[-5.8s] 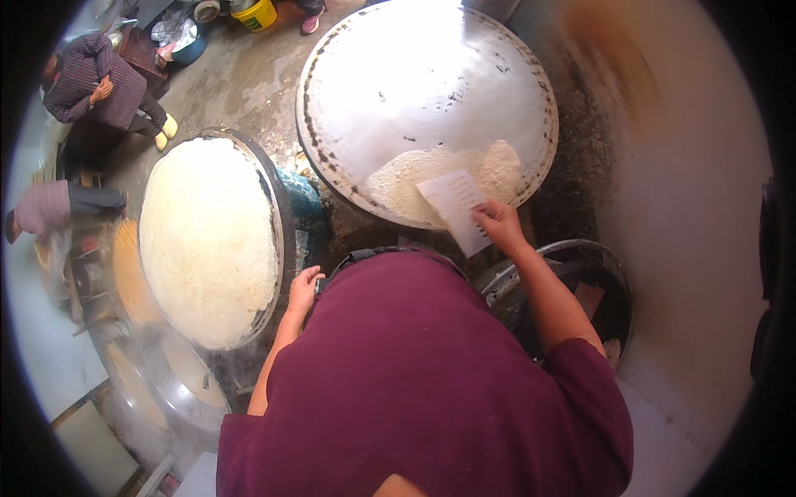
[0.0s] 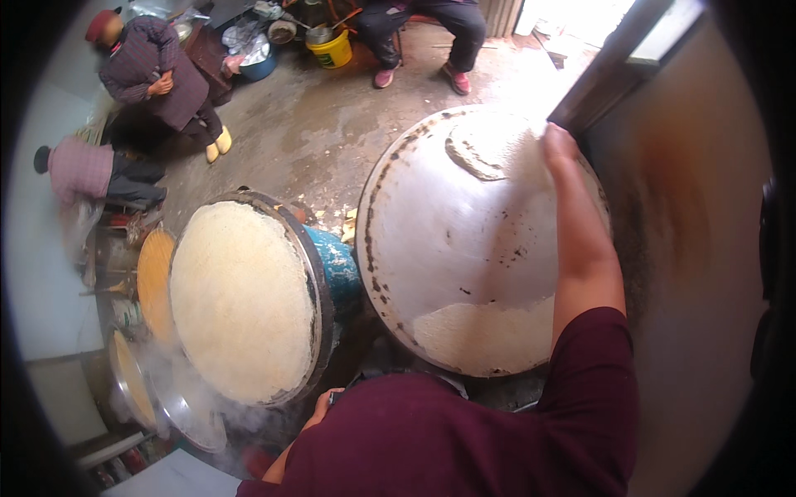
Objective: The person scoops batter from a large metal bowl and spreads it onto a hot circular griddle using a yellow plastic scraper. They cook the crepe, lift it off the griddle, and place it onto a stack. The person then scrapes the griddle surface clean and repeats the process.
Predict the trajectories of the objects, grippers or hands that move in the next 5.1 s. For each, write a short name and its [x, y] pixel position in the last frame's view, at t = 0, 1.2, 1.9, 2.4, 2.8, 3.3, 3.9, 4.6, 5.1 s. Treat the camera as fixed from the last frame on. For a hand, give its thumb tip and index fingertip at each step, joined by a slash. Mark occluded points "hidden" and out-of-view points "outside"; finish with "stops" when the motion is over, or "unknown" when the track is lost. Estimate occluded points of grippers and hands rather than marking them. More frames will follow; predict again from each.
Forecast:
white plastic scraper: [532, 152] [453, 184] [442, 211] [402, 269] [383, 227] [399, 279] [503, 178] [500, 196] hidden
right hand: [550, 133]/[548, 133] [470, 177]/[467, 180] [449, 190]/[445, 189] [444, 272]/[436, 269] [413, 237]/[406, 236] [413, 272]/[418, 273] [510, 192]/[511, 193] [507, 189]/[506, 187] [581, 197]/[584, 188]

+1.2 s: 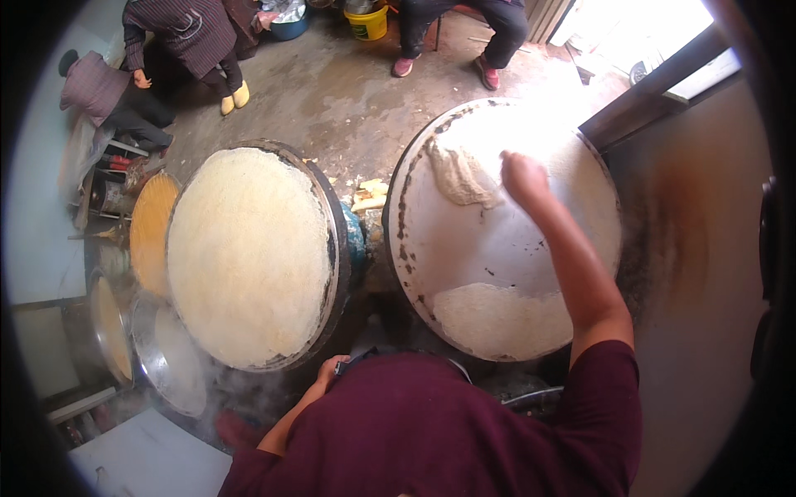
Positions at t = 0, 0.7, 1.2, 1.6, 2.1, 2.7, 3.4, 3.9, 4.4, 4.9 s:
white plastic scraper: [493, 168] [479, 190] [432, 241] [418, 196] [424, 251] [533, 173] [529, 188] hidden hidden hidden
left hand: [349, 361]/[349, 358] [348, 370]/[344, 361] [345, 372]/[349, 370] [334, 376]/[337, 373] [332, 380]/[332, 377] [342, 381]/[342, 377] [341, 379]/[341, 376] [350, 375]/[346, 371] [337, 377]/[335, 369] [336, 374]/[334, 367]
right hand: [511, 164]/[506, 166] [490, 172]/[485, 171] [474, 250]/[465, 246] [448, 211]/[440, 209] [441, 246]/[445, 248] [538, 187]/[537, 188] [538, 183]/[536, 182] [596, 207]/[599, 199] [529, 164]/[531, 167] [596, 217]/[599, 214]

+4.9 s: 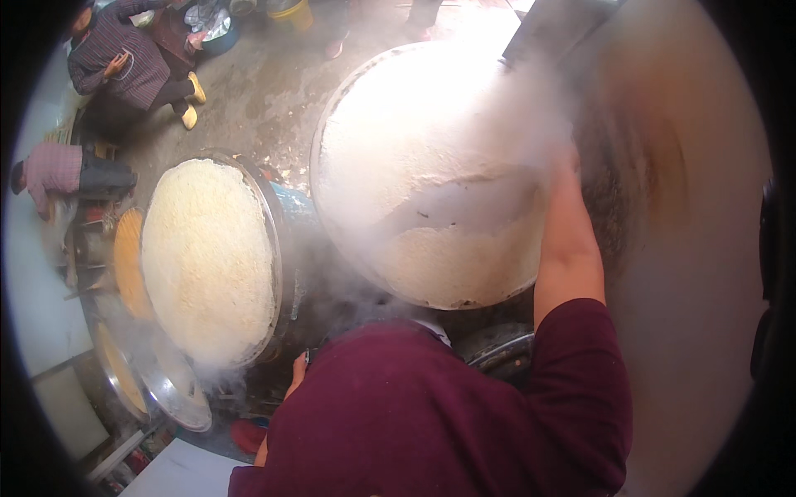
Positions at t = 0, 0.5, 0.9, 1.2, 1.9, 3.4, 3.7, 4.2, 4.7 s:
white plastic scraper: hidden [566, 153] [557, 149] [518, 168] [491, 179] [421, 188] [523, 215] [438, 203] [368, 222]
right hand: [549, 143]/[553, 140] [579, 165]/[576, 162] [563, 145]/[563, 143] [536, 183]/[531, 179] [504, 191]/[504, 188] [442, 214]/[442, 213] [523, 228]/[525, 230] [456, 222]/[459, 224] [382, 235]/[385, 232]

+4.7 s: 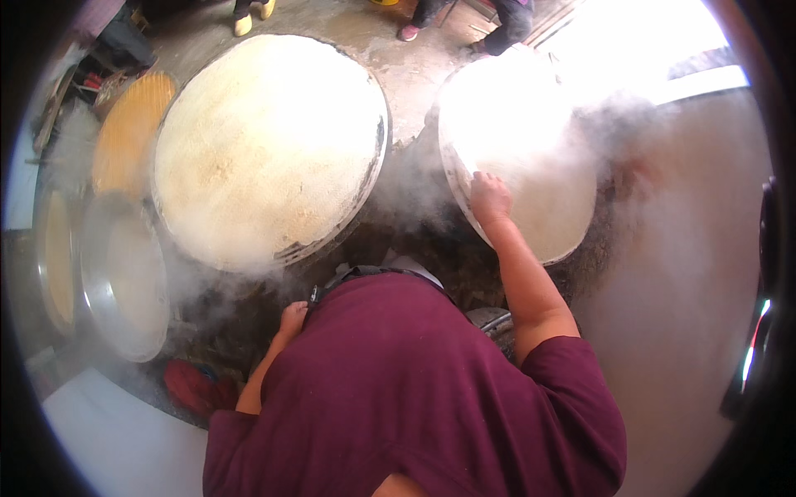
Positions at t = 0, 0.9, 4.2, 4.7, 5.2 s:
white plastic scraper: [469, 168] [518, 200] hidden [492, 251] [456, 165]
left hand: [307, 310]/[307, 305] [301, 337]/[299, 335] unknown
right hand: [478, 181]/[478, 181] [525, 190]/[522, 188] [516, 240]/[516, 236] [497, 255]/[497, 253] [474, 159]/[473, 157]

